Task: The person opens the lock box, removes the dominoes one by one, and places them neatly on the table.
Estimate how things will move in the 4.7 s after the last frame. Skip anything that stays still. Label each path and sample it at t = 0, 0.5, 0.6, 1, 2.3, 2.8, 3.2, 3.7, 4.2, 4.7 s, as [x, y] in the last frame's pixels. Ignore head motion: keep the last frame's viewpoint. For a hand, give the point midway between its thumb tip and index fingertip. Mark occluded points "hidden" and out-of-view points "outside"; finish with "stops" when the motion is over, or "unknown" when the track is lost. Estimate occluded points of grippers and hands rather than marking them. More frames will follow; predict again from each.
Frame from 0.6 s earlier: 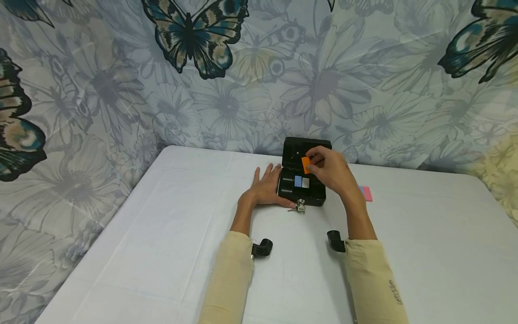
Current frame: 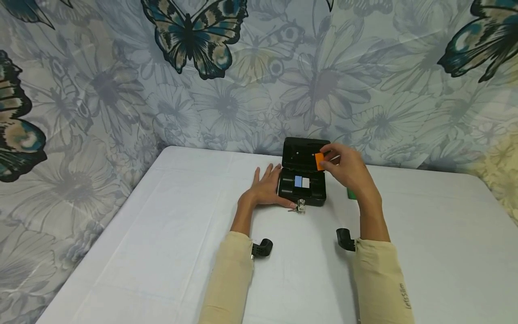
orange domino: [320, 161] [341, 159] [343, 159] [355, 161] [378, 186] [376, 192] stops
right hand: [329, 158] [349, 155] [352, 156] [365, 157] [391, 184] [388, 189] [389, 191] [390, 190] [389, 189] [388, 184]

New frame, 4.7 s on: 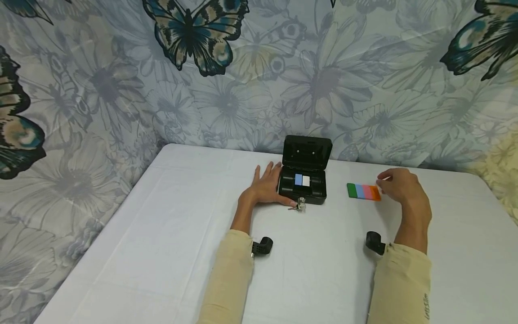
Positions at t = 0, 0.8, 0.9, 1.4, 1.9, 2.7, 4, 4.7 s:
right hand: [389, 183] [368, 171] [367, 170] [358, 167] [348, 167] [326, 166] [307, 174] [305, 177]

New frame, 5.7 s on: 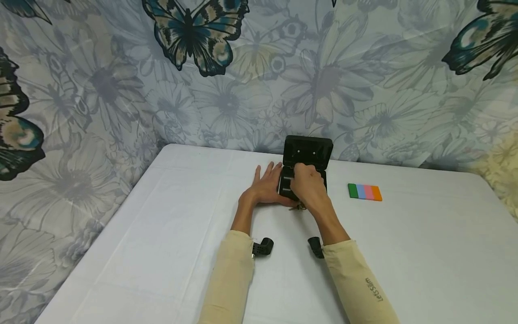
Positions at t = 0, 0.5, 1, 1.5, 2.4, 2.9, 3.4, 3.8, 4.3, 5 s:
white domino: hidden hidden hidden hidden [307, 170] [310, 168] [311, 168] [314, 169] [318, 169] [323, 168]
right hand: [303, 179] [309, 175] [309, 176] [309, 177] [316, 169] [319, 167] [319, 166] [323, 165] [327, 164] [333, 165]

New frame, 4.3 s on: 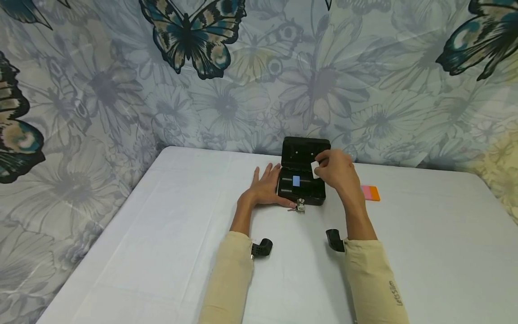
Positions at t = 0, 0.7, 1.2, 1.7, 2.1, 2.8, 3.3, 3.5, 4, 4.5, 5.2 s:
white domino: [316, 169] [321, 169] [326, 168] [336, 168] [343, 168] [360, 169] [373, 174] [378, 177] [385, 186] [383, 192] [382, 193]
right hand: [325, 165] [330, 165] [337, 165] [346, 165] [353, 164] [371, 166] [383, 170] [389, 172] [399, 182] [400, 187] [397, 191]

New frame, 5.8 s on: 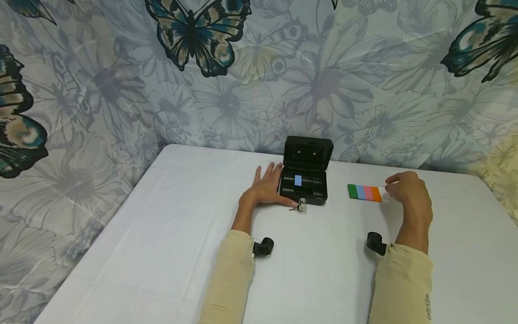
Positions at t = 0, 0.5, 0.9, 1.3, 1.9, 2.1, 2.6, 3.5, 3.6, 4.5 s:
right hand: [400, 187] [387, 178] [375, 173] [361, 170] [336, 168] [330, 169] [317, 172] [308, 173] stops

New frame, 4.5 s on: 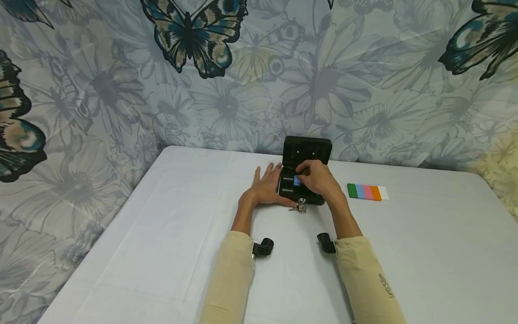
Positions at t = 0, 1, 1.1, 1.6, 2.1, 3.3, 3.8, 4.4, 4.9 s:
light blue domino: [297, 181] [297, 179] [297, 179] [299, 179] [301, 177] [317, 171] [327, 168] [346, 168] [357, 169]
right hand: [306, 175] [302, 178] [302, 179] [302, 178] [306, 173] [327, 165] [337, 164] [356, 164] [367, 165]

